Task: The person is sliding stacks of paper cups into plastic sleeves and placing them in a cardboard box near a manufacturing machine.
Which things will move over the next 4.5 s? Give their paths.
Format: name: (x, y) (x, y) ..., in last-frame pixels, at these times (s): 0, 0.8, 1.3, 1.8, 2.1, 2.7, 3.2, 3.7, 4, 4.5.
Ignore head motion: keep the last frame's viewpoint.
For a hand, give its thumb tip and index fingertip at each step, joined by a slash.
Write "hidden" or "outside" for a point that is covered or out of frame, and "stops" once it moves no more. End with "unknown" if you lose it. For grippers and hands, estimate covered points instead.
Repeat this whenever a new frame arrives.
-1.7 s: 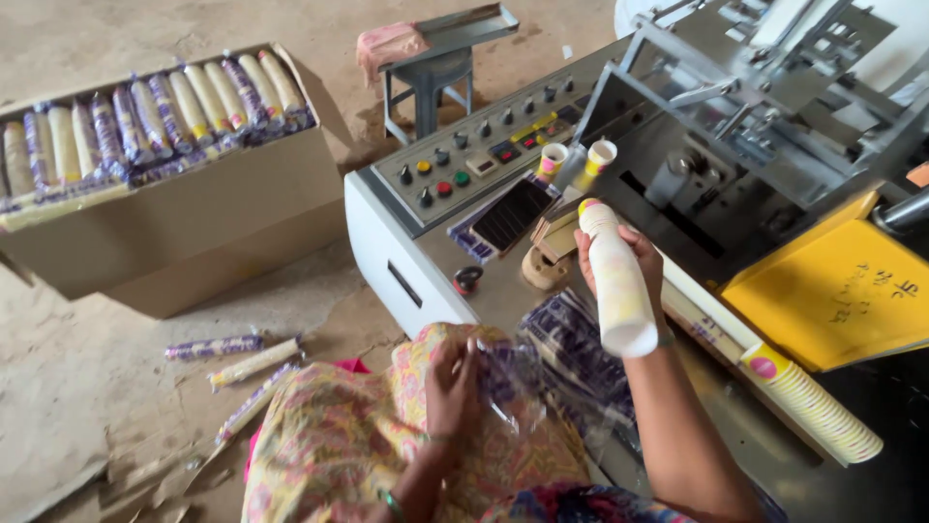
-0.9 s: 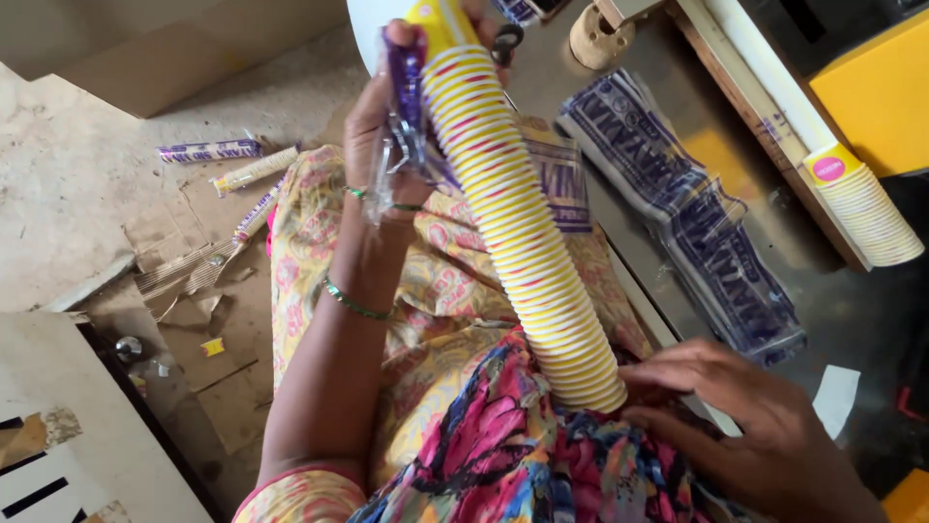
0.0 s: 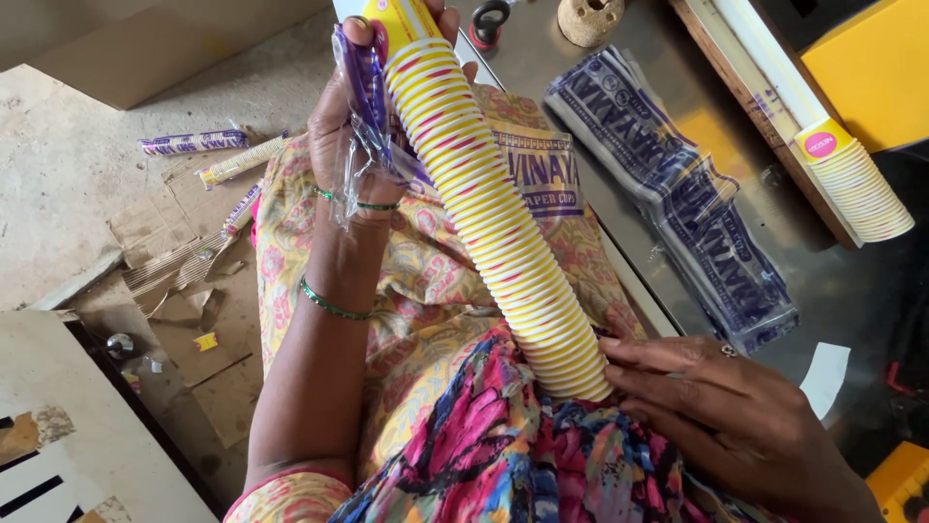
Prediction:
long stack of yellow paper cups: (491, 200) (491, 196) (493, 186) (483, 184) (478, 185) (473, 187) (470, 181) (473, 178) (472, 185) (475, 187)
clear plastic sleeve with purple print: (369, 123) (367, 118) (371, 110) (359, 107) (357, 112) (353, 102) (359, 104) stops
left hand: (339, 67)/(367, 33) (334, 49)/(410, 5) (333, 45)/(387, 12) (320, 45)/(351, 9) (317, 37)/(353, 10) (320, 33)/(351, 1) (320, 7)/outside (315, 14)/outside (322, 6)/outside (320, 3)/outside
right hand: (637, 412)/(617, 370) (618, 400)/(602, 344) (604, 390)/(592, 326) (584, 372)/(575, 306) (568, 360)/(563, 291) (544, 335)/(549, 263) (529, 313)/(540, 234) (524, 294)/(536, 210) (523, 296)/(537, 210) (522, 269)/(541, 173)

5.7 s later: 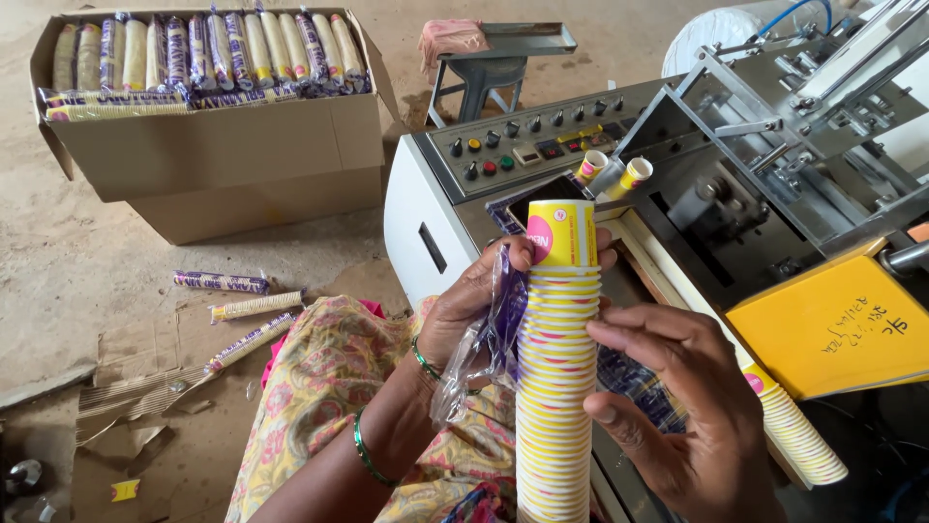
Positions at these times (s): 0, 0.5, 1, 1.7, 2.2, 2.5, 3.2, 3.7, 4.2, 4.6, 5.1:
long stack of yellow paper cups: (557, 363) (568, 367) (581, 370) (636, 370) (610, 387) (678, 348) (699, 291) stops
clear plastic sleeve with purple print: (491, 334) (499, 335) (511, 343) (580, 276) (589, 314) (603, 300) (630, 441) (604, 375) (600, 378) (596, 382) (593, 386)
single yellow paper cup: hidden hidden (589, 240) (644, 191) (632, 247) (647, 215) (648, 374) outside (852, 504) stops
short stack of yellow paper cups: (793, 424) (793, 424) (793, 424) (793, 424) (793, 424) (793, 424) (793, 424) (793, 424) (796, 420) (813, 448) (818, 450)
left hand: (507, 247)/(542, 252) (512, 268)/(533, 268) (529, 274)/(549, 273) (613, 224)/(631, 230) (630, 272)/(637, 278) (652, 230)/(657, 241) (646, 405)/(657, 392) (569, 348)/(578, 354) (564, 339)/(573, 345) stops
right hand: (588, 397)/(604, 330) (597, 378)/(616, 309) (601, 362)/(624, 311) (607, 336)/(658, 302) (597, 482)/(609, 418) (656, 399)/(685, 353) (661, 390)/(656, 367) outside (800, 431)/(812, 419) (752, 369)/(746, 356) (761, 358)/(755, 348)

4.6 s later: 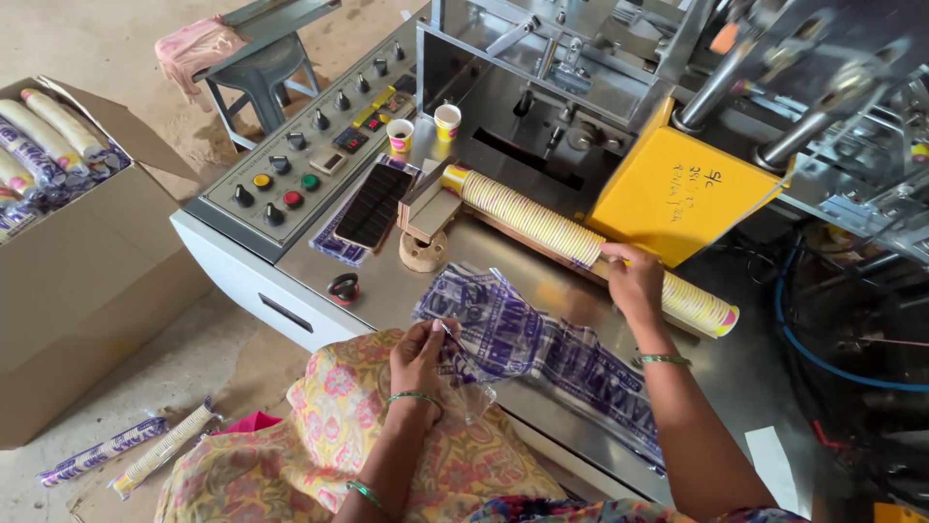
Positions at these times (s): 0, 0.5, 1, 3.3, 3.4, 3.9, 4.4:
long stack of yellow paper cups: (525, 216) (525, 216) (520, 218) hidden hidden (430, 475) (442, 504)
clear plastic sleeve with purple print: (486, 346) (484, 351) (477, 352) hidden hidden (457, 419) (471, 438)
left hand: (438, 323)/(451, 323) (440, 321)/(453, 321) (438, 318)/(452, 317) (470, 509)/(469, 495) (471, 508)/(470, 494) (512, 504)/(508, 486) outside
right hand: (614, 253)/(604, 243) (616, 240)/(608, 232) (558, 269)/(575, 228) unknown

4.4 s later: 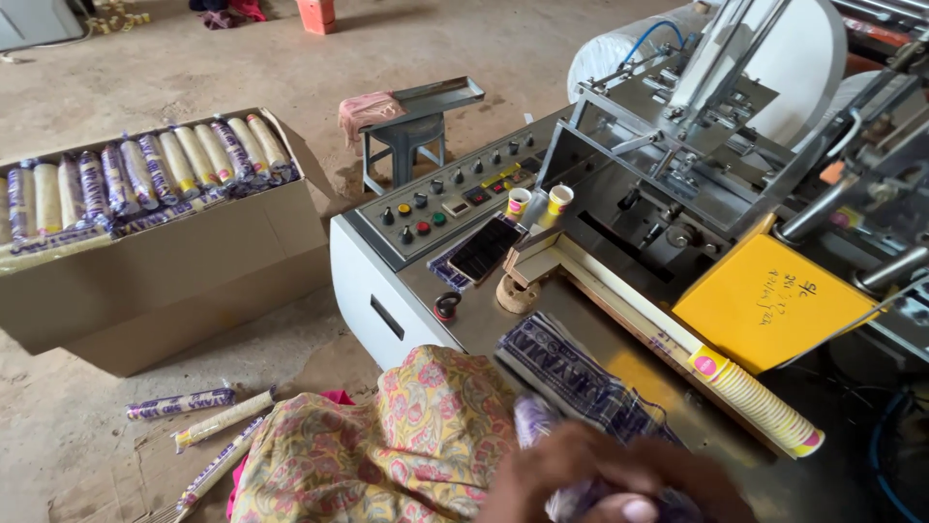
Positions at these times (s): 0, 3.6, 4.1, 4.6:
long stack of yellow paper cups: (544, 443) hidden (250, 281) (138, 369)
clear plastic sleeve with purple print: (544, 443) hidden (251, 280) (138, 369)
short stack of yellow paper cups: (749, 398) hidden hidden (713, 371)

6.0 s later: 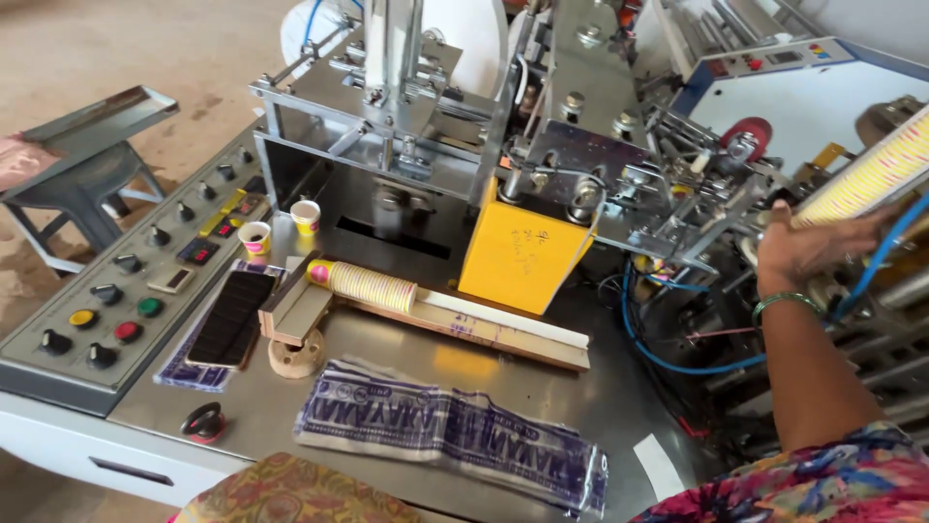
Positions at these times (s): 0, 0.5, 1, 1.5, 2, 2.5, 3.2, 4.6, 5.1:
long stack of yellow paper cups: (868, 182) (794, 208) (709, 238) (448, 320) (432, 315) (407, 305) (378, 302) stops
clear plastic sleeve with purple print: hidden hidden hidden hidden hidden hidden (445, 428) (493, 484) (483, 440)

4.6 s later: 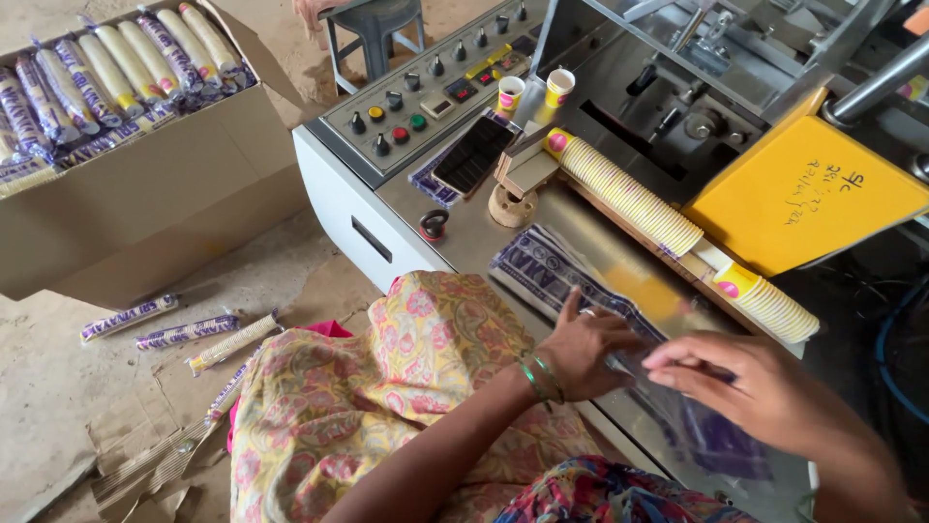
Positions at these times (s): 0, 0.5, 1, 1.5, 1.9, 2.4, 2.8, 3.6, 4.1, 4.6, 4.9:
clear plastic sleeve with purple print: (682, 400) (670, 363) (663, 362) (688, 378) (682, 364) (684, 357) (686, 359) (684, 362) (584, 341) (573, 329) (569, 326)
left hand: (624, 380)/(645, 337) (569, 312)/(565, 316) (572, 310)/(558, 331) (584, 341)/(557, 334) (588, 348)/(560, 335) (585, 336)/(570, 325) (571, 318)/(560, 316) (572, 333)/(578, 318) (496, 259)/(497, 271) stops
right hand: (674, 382)/(663, 362) (758, 373)/(759, 363) (741, 351)/(736, 350) (583, 335)/(587, 335) (583, 330)/(581, 327) (589, 328)/(589, 319) (600, 318)/(604, 311) (590, 343)/(599, 355) (656, 265)/(654, 274) (692, 237)/(693, 234) (680, 184)/(637, 187)

